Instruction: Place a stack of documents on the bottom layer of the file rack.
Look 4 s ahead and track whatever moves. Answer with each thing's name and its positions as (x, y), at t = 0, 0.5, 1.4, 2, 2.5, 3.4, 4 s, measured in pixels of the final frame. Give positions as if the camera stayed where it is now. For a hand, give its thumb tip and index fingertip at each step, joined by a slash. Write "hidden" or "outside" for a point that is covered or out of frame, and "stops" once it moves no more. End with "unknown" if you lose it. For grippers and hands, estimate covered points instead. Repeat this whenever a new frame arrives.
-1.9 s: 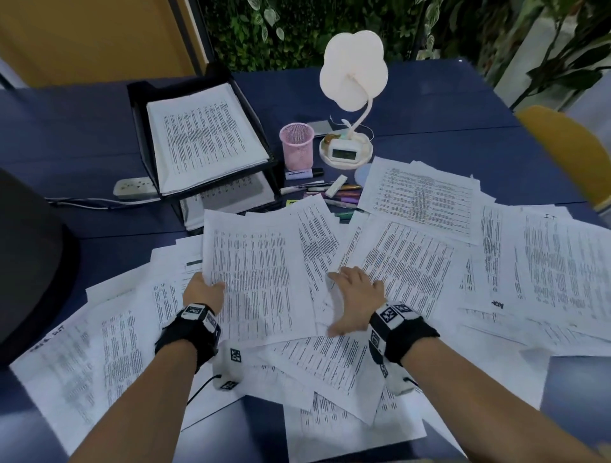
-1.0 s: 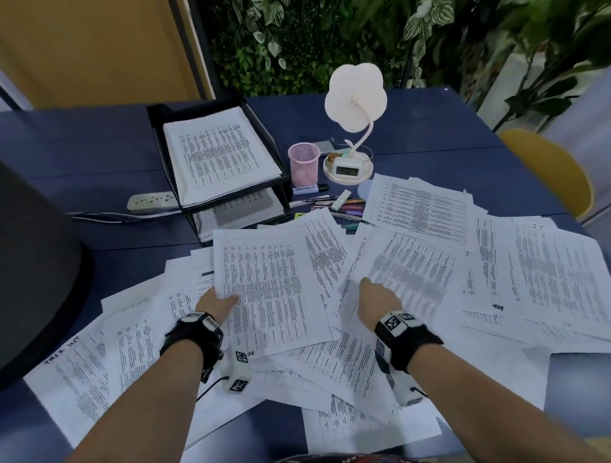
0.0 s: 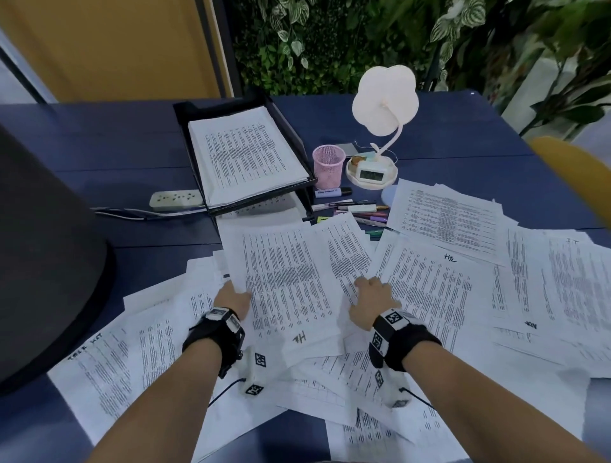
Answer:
stack of printed sheets marked HR: (284, 284) (283, 286) (302, 296) (301, 294) (291, 189) (304, 205) (296, 191)
left hand: (249, 292)/(232, 286) (246, 292)/(221, 285) (237, 283)/(229, 283) (265, 276)/(263, 264) (251, 203)/(227, 189) (259, 210)/(248, 197) (257, 200)/(251, 191)
right hand: (354, 306)/(357, 285) (372, 304)/(390, 288) (357, 287)/(369, 281) (348, 287)/(354, 274) (344, 213)/(345, 201) (351, 210)/(354, 194) (339, 209)/(341, 215)

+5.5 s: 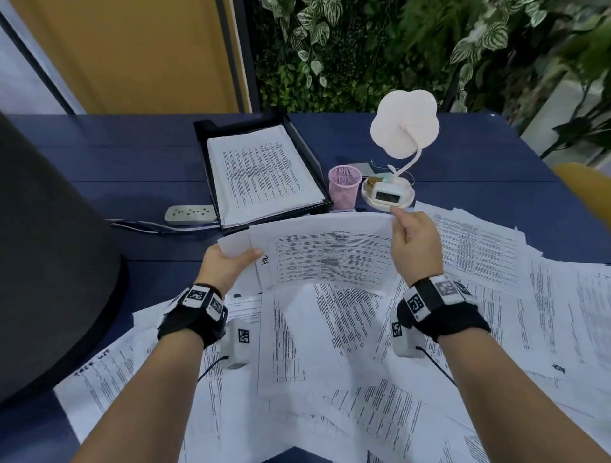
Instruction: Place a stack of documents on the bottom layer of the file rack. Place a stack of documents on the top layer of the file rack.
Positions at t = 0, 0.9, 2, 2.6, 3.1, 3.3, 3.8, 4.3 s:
stack of printed sheets marked HR: (320, 253) (307, 259) (318, 220) (268, 133) (260, 173) (261, 173) (264, 177) (264, 177)
left hand: (262, 250)/(254, 244) (264, 224)/(273, 209) (277, 236)/(273, 225) (244, 226)/(238, 207) (235, 214)/(228, 217) (233, 217)/(230, 224) (266, 249)/(246, 223) (357, 304)/(343, 285)
right hand: (396, 220)/(391, 207) (352, 223)/(345, 228) (360, 263)/(357, 251) (327, 196)/(321, 189) (312, 191)/(314, 182) (316, 192)/(315, 194) (377, 264)/(376, 260) (450, 316)/(461, 306)

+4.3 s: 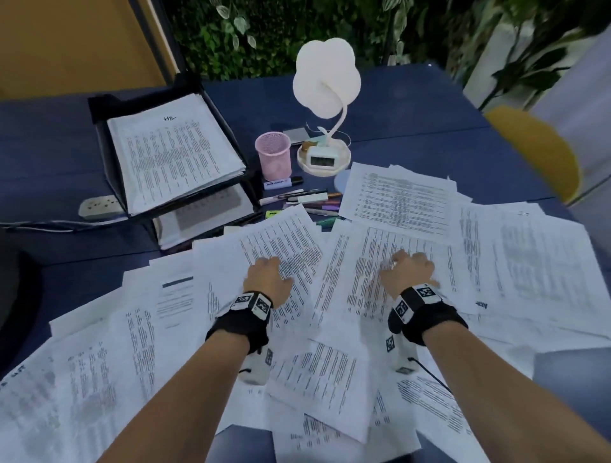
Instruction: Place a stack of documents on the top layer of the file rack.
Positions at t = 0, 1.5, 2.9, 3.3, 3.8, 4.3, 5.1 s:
stack of printed sheets marked ADMIN: (382, 277) (329, 268) (339, 254) (313, 202) (296, 193) (285, 246) (275, 276)
left hand: (290, 275)/(277, 258) (283, 279)/(260, 263) (303, 256)/(296, 244) (272, 229)/(266, 219) (259, 223)/(244, 211) (250, 262)/(243, 255) (242, 289)/(225, 286)
right hand: (384, 273)/(395, 261) (368, 224)/(367, 218) (379, 245)/(382, 243) (358, 209)/(357, 199) (342, 217)/(339, 197) (354, 245)/(355, 233) (342, 282)/(363, 257)

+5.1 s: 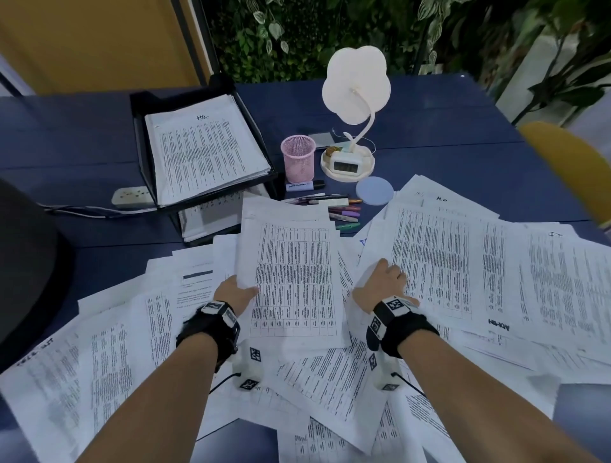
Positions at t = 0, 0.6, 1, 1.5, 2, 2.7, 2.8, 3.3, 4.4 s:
stack of printed sheets marked ADMIN: (291, 277) (291, 277) (293, 274) (296, 275) (295, 275) (295, 277) (295, 277) (296, 278) (306, 284)
left hand: (258, 287)/(242, 282) (250, 284)/(240, 284) (253, 263)/(245, 281) (256, 287)/(239, 280) (257, 287)/(237, 279) (256, 286)/(236, 278) (256, 286)/(236, 278) (256, 287)/(237, 280) (263, 288)/(244, 287)
right hand: (358, 289)/(381, 266) (346, 262)/(346, 253) (333, 277)/(339, 275) (417, 286)/(467, 295) (419, 288)/(476, 302) (422, 297)/(454, 297) (430, 295)/(445, 294) (438, 196)/(457, 190) (415, 290)/(428, 274)

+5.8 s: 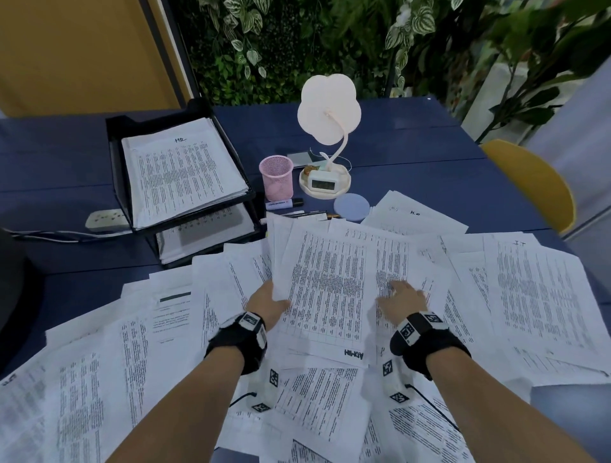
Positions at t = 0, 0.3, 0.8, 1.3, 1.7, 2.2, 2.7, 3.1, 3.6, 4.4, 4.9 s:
stack of printed sheets marked ADMIN: (327, 288) (317, 273) (321, 310) (316, 304) (319, 289) (309, 189) (309, 213) (311, 222) (312, 212) (315, 213) (313, 218)
left hand: (288, 299)/(279, 283) (269, 292)/(266, 275) (285, 295)/(266, 289) (282, 292)/(261, 290) (277, 295)/(277, 276) (260, 224)/(239, 212) (263, 202)/(243, 179) (262, 196)/(252, 182) (269, 210)/(264, 198) (274, 196)/(264, 190) (274, 212)/(265, 202)
right hand: (382, 298)/(391, 282) (399, 274)/(418, 278) (378, 295)/(365, 291) (366, 278)/(370, 286) (364, 282)/(373, 277) (353, 210)/(357, 217) (354, 202)/(360, 191) (362, 207)/(365, 196) (354, 209)/(356, 202) (356, 202)/(357, 190) (365, 222)/(362, 197)

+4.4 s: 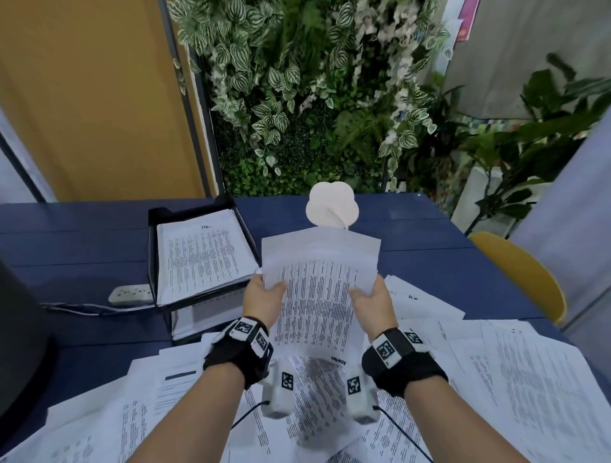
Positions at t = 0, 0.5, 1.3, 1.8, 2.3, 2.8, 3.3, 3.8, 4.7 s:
stack of printed sheets marked ADMIN: (319, 296) (318, 301) (305, 280) (308, 329) (314, 326) (320, 332) (323, 333) (320, 329) (320, 308)
left hand: (285, 281)/(276, 274) (283, 294)/(276, 285) (246, 283)/(238, 279) (247, 321)/(239, 306) (267, 297)/(262, 273) (276, 309)/(279, 276) (274, 295)/(273, 268) (291, 296)/(291, 294) (286, 302)/(271, 295)
right hand: (355, 288)/(356, 277) (363, 306)/(361, 283) (364, 302)/(368, 301) (363, 318)/(363, 308) (360, 324)/(359, 311) (377, 306)/(359, 297) (379, 295)/(365, 295) (361, 301)/(359, 309) (349, 312)/(363, 299)

